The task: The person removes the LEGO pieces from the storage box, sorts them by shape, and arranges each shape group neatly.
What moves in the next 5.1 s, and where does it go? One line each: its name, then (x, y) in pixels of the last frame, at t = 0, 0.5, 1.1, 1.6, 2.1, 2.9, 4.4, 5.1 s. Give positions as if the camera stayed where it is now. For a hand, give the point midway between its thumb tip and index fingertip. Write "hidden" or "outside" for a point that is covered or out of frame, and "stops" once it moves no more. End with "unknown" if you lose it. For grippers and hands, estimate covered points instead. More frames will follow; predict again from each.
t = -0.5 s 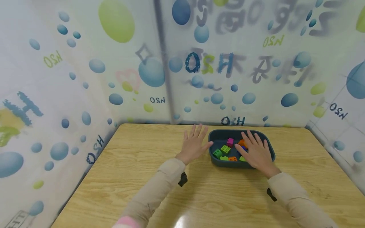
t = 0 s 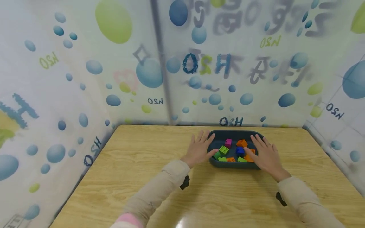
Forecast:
left hand: (213, 142) (221, 146) (230, 145) (239, 146) (246, 149) (248, 153) (249, 157) (248, 158)
right hand: (246, 142) (257, 146) (265, 149) stops

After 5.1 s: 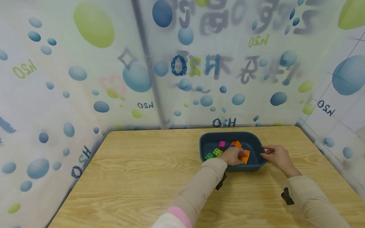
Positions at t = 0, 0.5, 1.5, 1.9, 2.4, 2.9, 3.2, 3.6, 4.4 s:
orange rectangular LEGO brick: (244, 160) (245, 160) (245, 161) (246, 159) (245, 153) (246, 156) (250, 162) (254, 172) (257, 187)
left hand: (242, 160) (241, 161) (241, 161) (243, 160) (242, 156) (245, 158) (248, 163) (253, 173) (257, 189)

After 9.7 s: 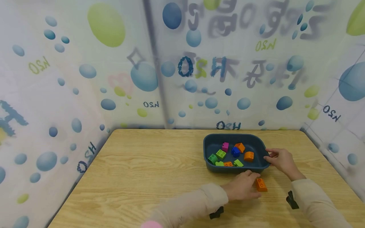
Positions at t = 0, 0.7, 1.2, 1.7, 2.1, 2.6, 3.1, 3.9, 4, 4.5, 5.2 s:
left hand: (258, 185) (249, 159) (251, 152) (251, 153) (249, 155) (249, 157) (250, 158) (248, 158) (248, 158) (247, 154) (248, 157)

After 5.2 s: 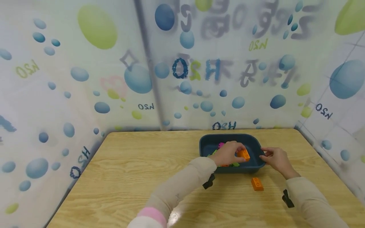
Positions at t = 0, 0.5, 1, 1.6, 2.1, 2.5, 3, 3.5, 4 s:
orange rectangular LEGO brick: (244, 154) (240, 165) (241, 177) (239, 184) (239, 186) (240, 186) (239, 187) (238, 189) (238, 189)
left hand: (243, 156) (240, 166) (239, 179) (239, 186) stops

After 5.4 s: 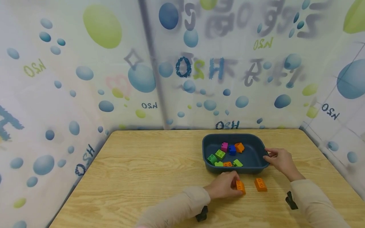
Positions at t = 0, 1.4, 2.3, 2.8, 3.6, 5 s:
left hand: (238, 188) (240, 185) (235, 183) (231, 169) (229, 161) (226, 164)

